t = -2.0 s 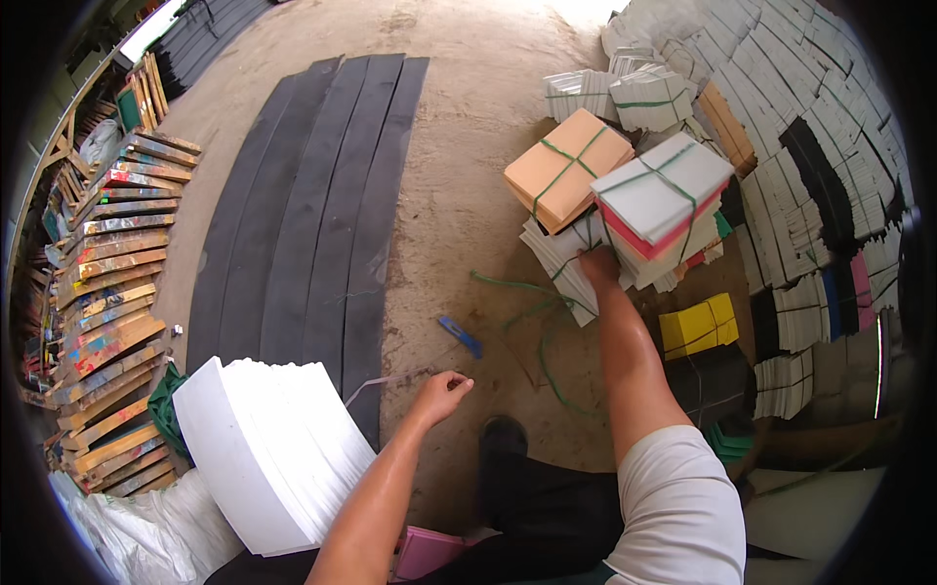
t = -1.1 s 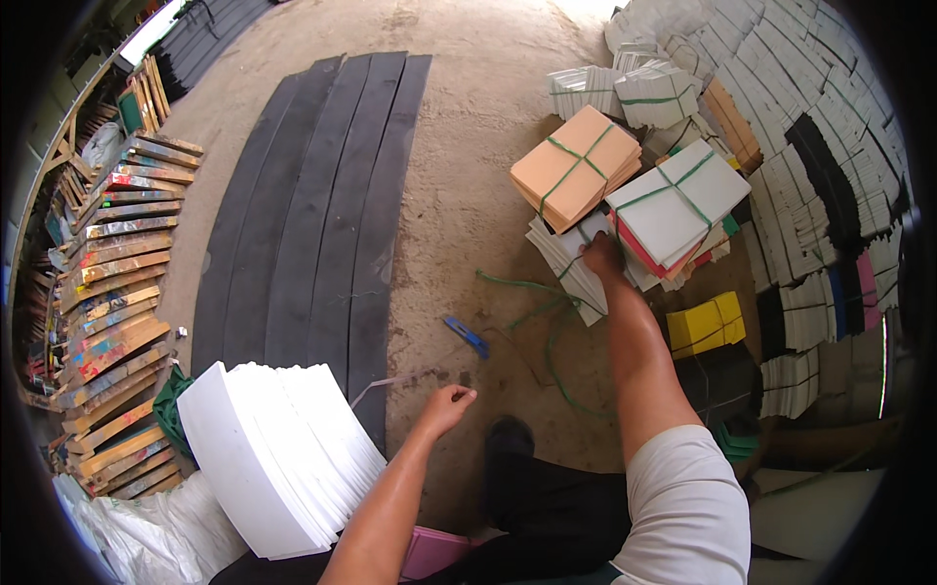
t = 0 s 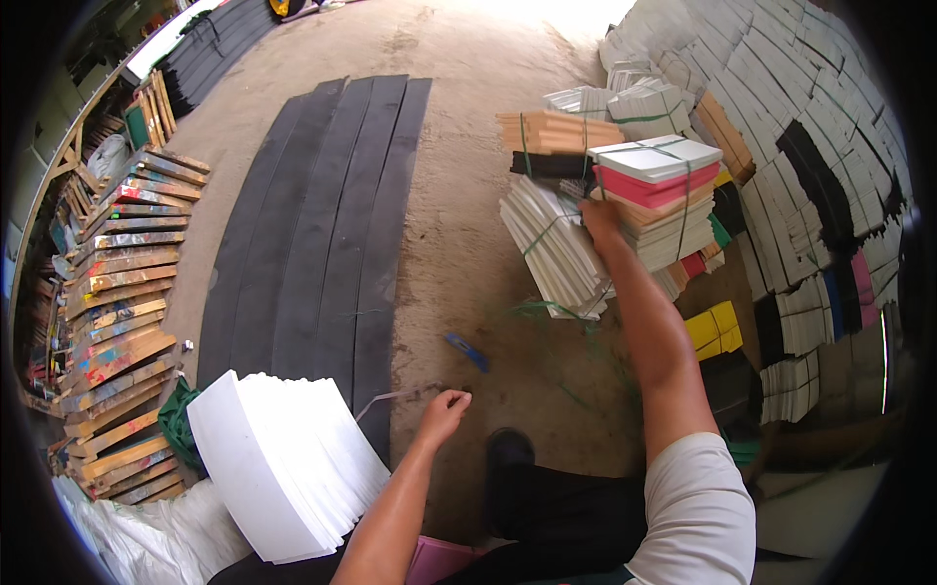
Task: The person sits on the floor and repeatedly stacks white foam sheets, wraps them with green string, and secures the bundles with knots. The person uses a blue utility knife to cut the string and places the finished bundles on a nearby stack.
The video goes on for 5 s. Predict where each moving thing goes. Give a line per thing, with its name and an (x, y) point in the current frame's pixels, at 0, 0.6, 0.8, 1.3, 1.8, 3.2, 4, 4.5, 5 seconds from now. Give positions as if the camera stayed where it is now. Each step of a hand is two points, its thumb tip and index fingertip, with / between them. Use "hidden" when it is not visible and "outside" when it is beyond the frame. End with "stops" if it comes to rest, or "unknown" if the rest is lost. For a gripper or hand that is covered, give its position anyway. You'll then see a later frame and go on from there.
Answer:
small bundle of white foam sheets: (556, 246) (468, 185) (427, 171) (398, 290) stops
blue utility knife: (467, 351) (467, 351) (467, 351) (467, 351) (462, 343) (462, 278) (475, 294) (465, 289) (405, 297)
green binding string: (548, 231) (475, 184) (450, 176) (390, 267) (386, 294) stops
loose green string: (553, 314) (553, 314) (553, 314) (553, 314) (553, 314) (417, 302) (405, 301) (415, 345) (415, 345)
orange and black foam bundle: (553, 143) (467, 147) stops
white, red and orange foam bundle: (657, 193) (562, 229) stops
left hand: (468, 395)/(468, 398) (456, 372)/(457, 372) (439, 366)/(436, 359) (378, 367)/(382, 364) (398, 309)/(383, 310) (397, 306)/(402, 310) (434, 294)/(436, 299) (412, 309)/(390, 310) (393, 312)/(392, 319)
right hand: (581, 203)/(585, 211) (492, 167)/(506, 175) (479, 134)/(490, 151) (394, 265)/(394, 266) (469, 350)/(478, 343) (476, 260)/(473, 255) (468, 282)/(465, 275) (456, 286)/(459, 273) (417, 305)/(418, 299)

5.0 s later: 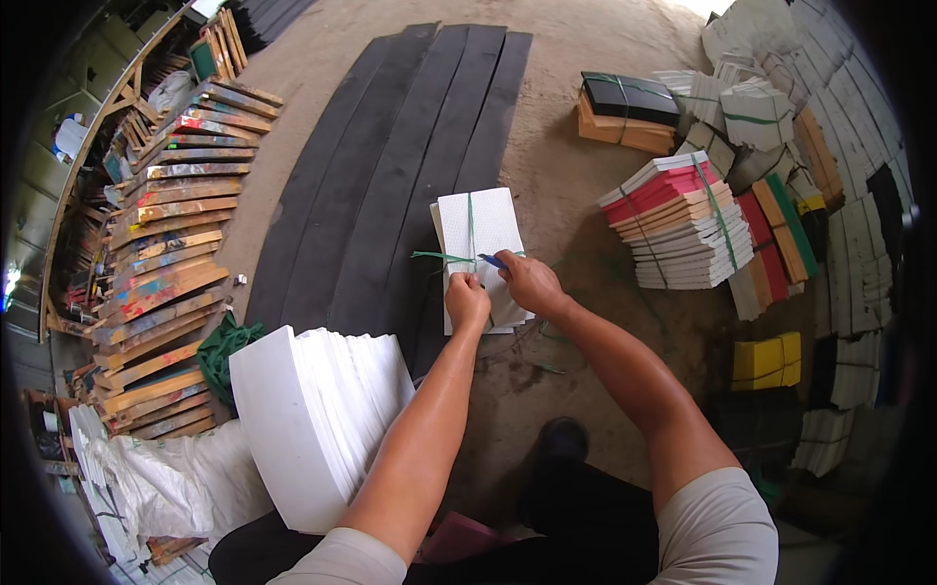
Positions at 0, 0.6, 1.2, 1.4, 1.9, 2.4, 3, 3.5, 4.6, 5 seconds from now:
small bundle of white foam sheets: (480, 252) (481, 253) (483, 257) (487, 257) (489, 261) (489, 261) (489, 261) (481, 261) (420, 358) (420, 358)
blue utility knife: (495, 262) (489, 266) (560, 271) (572, 291) (576, 299) (581, 308) stops
green binding string: (473, 259) (473, 262) (469, 254) (475, 253) (493, 249) (505, 128) (659, 76) (544, 197) (516, 225) (494, 246)
handful of white foam sheets: hidden hidden hidden hidden hidden hidden hidden hidden (446, 202) (326, 316)
left hand: (474, 273)/(471, 280) (475, 273)/(475, 280) (469, 283)/(456, 277) (475, 265)/(463, 253) (484, 237)/(469, 242) (448, 99)/(437, 128) (462, 201)/(427, 190) (478, 302)/(440, 292) (400, 196)/(398, 198) (219, 343)/(226, 316)
right hand: (503, 271)/(504, 264) (500, 274)/(498, 270) (556, 284)/(567, 277) (573, 300)/(580, 292) (502, 257)/(513, 253) (509, 171)/(512, 146) outside (544, 233)/(547, 208) (494, 138)/(522, 137) (343, 270)/(370, 222)

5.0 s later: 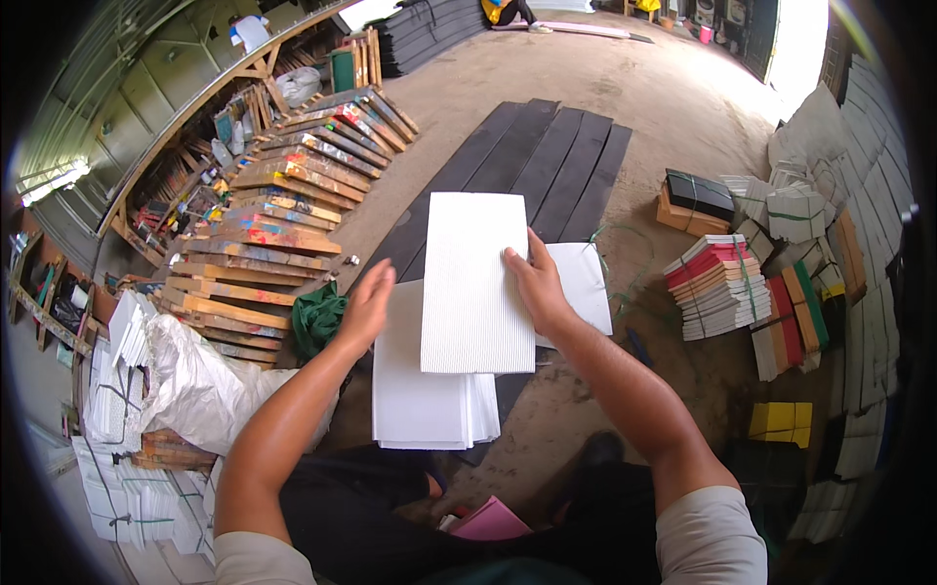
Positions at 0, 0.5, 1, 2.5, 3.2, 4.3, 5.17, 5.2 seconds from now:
tall stack of white foam sheets: (432, 388) (426, 363) (424, 367) (418, 365) (417, 361) (427, 360) (401, 383) (401, 383)
handful of white foam sheets: (477, 282) (423, 360) (407, 366) (421, 366) hidden hidden hidden hidden
handful of white foam sheets: hidden hidden hidden (509, 247) (410, 361) (410, 361) (392, 388) (392, 388)
handful of white foam sheets: hidden hidden hidden hidden hidden (571, 289) (467, 263) (455, 277)
left hand: (389, 271)/(386, 261) (373, 340)/(404, 348) (350, 325)/(388, 330) (384, 328)/(381, 307) (362, 330)/(392, 331) (355, 339)/(380, 341) (335, 319)/(346, 297) (326, 315)/(339, 292)
right hand: (508, 251)/(526, 231) (442, 337)/(469, 309) (488, 299)/(511, 289) (540, 275)/(542, 269) (445, 413)/(473, 364) (579, 319)/(602, 315) (508, 313)/(525, 270) (489, 333)/(505, 286)

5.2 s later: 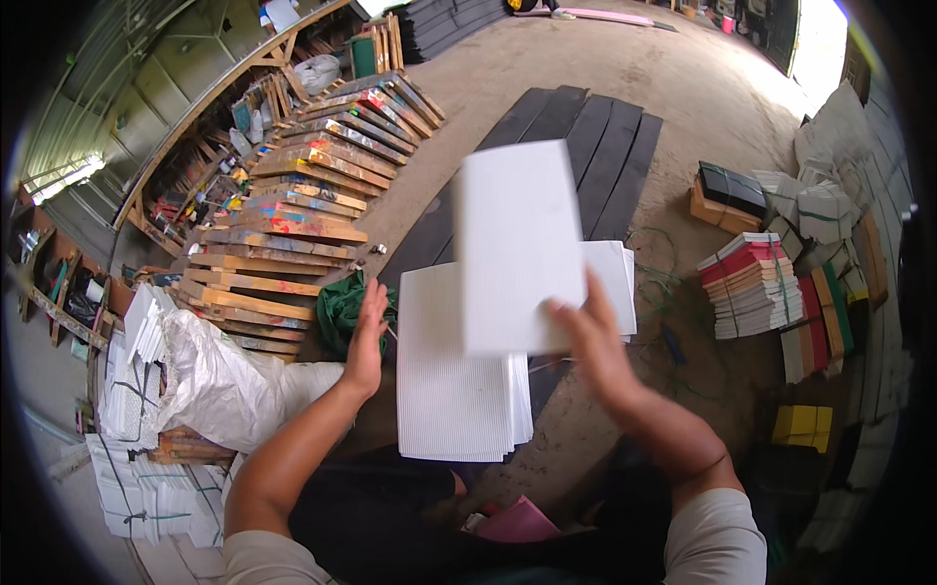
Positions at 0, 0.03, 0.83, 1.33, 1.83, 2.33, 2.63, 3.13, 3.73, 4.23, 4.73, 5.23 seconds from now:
tall stack of white foam sheets: (454, 373) (454, 373) (477, 351) (474, 354) (469, 357) (470, 356) (469, 354) (462, 431) (457, 350) (465, 352) stops
pinkish-grey string: (549, 364) (549, 364) (549, 364) (549, 364) (549, 364) (549, 364) (549, 364) (549, 364) (549, 364) (549, 364) (559, 376) (406, 359)
handful of white foam sheets: (521, 247) (510, 263) (446, 348) (442, 353) (438, 358) (445, 356) (448, 354) hidden hidden hidden hidden hidden
handful of white foam sheets: hidden hidden hidden hidden (608, 282) (610, 256) (603, 250) (444, 283) (450, 350) stops
left hand: (374, 305)/(384, 281) (365, 301)/(377, 275) (410, 348)/(394, 301) (404, 333)/(403, 299) (397, 338)/(400, 310) (407, 340)/(406, 310) (412, 337)/(409, 305) (349, 302)/(373, 265) (408, 343)/(406, 303) (366, 295)/(399, 294) (440, 373)/(442, 360) (470, 380)/(469, 362)
right hand: (565, 303)/(580, 257) (546, 325)/(561, 274) (476, 393)/(505, 340) (532, 299)/(549, 283) (606, 319)/(637, 314) (623, 298)/(633, 263) (611, 279)/(625, 256) (493, 337)/(513, 277) (479, 350)/(506, 299) (548, 285)/(554, 278) (563, 381)/(568, 374) (583, 374)/(588, 372)

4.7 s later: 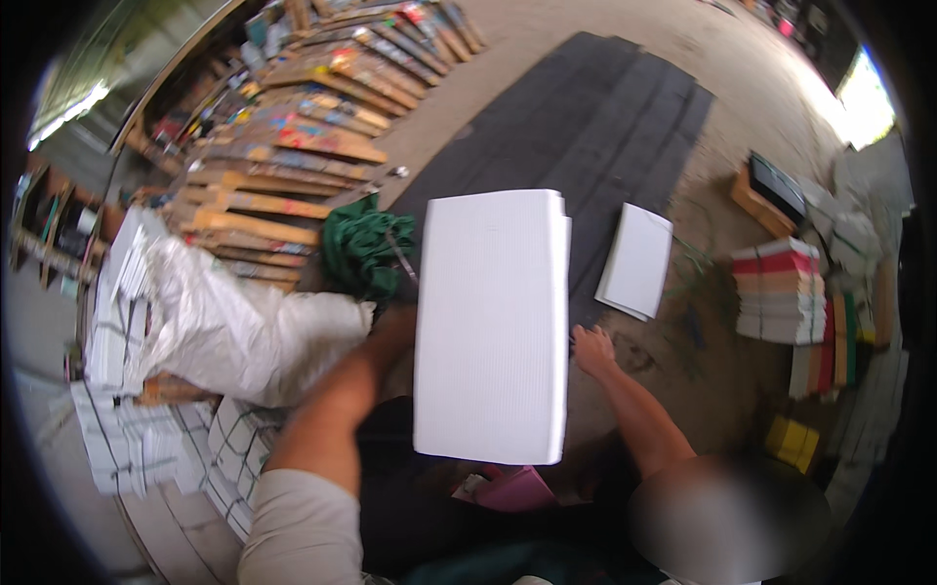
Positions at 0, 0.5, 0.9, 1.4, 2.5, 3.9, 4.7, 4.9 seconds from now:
pinkish-grey string: (571, 341) (406, 304) (598, 320) (587, 323) (441, 316) (518, 312) (542, 271) (528, 295)
loose green string: hidden hidden hidden hidden (608, 411) (608, 411) (689, 302) (619, 414)
left hand: (445, 324)/(447, 309) (474, 333)/(475, 313) (433, 317)/(430, 316) (371, 300)/(362, 299) (451, 306)/(431, 308) (487, 271)/(493, 276) (471, 263)/(473, 285) (457, 265)/(459, 290)
right hand: (574, 347)/(579, 340) (596, 343)/(601, 342) (604, 322)/(611, 321) (616, 314)/(620, 309) (470, 321)/(463, 282) (512, 289)/(509, 228) (773, 308)/(779, 276) (655, 282)/(658, 256)

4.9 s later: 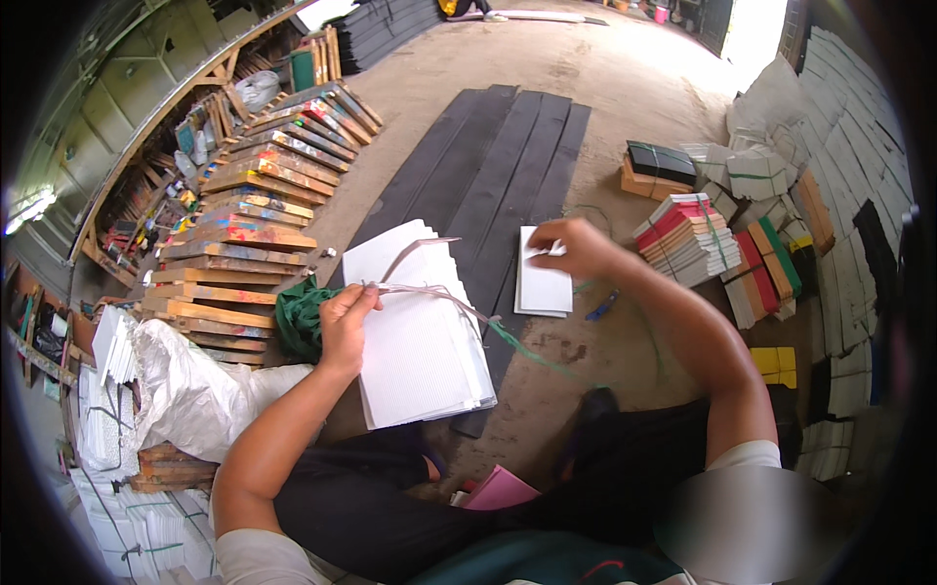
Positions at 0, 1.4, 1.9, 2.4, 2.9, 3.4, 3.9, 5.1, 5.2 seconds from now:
pinkish-grey string: (417, 288) (403, 272) (401, 277) (403, 281) (398, 287) (404, 293) (405, 295) (398, 303) (397, 306)
left hand: (373, 289)/(379, 307) (388, 280)/(400, 295) (388, 282)/(402, 287) (390, 284)/(404, 289) (345, 260)/(368, 286) (359, 314)/(370, 334) (356, 313)/(362, 337) (355, 263)/(359, 302) (370, 247)/(377, 282)
right hand: (532, 267)/(531, 248) (420, 309)/(412, 285) (420, 302)/(429, 300) (420, 293)/(434, 283) (413, 235)/(405, 254) (439, 260)/(454, 284) (445, 262)/(462, 283) (441, 326)/(418, 307) (437, 332)/(420, 310)

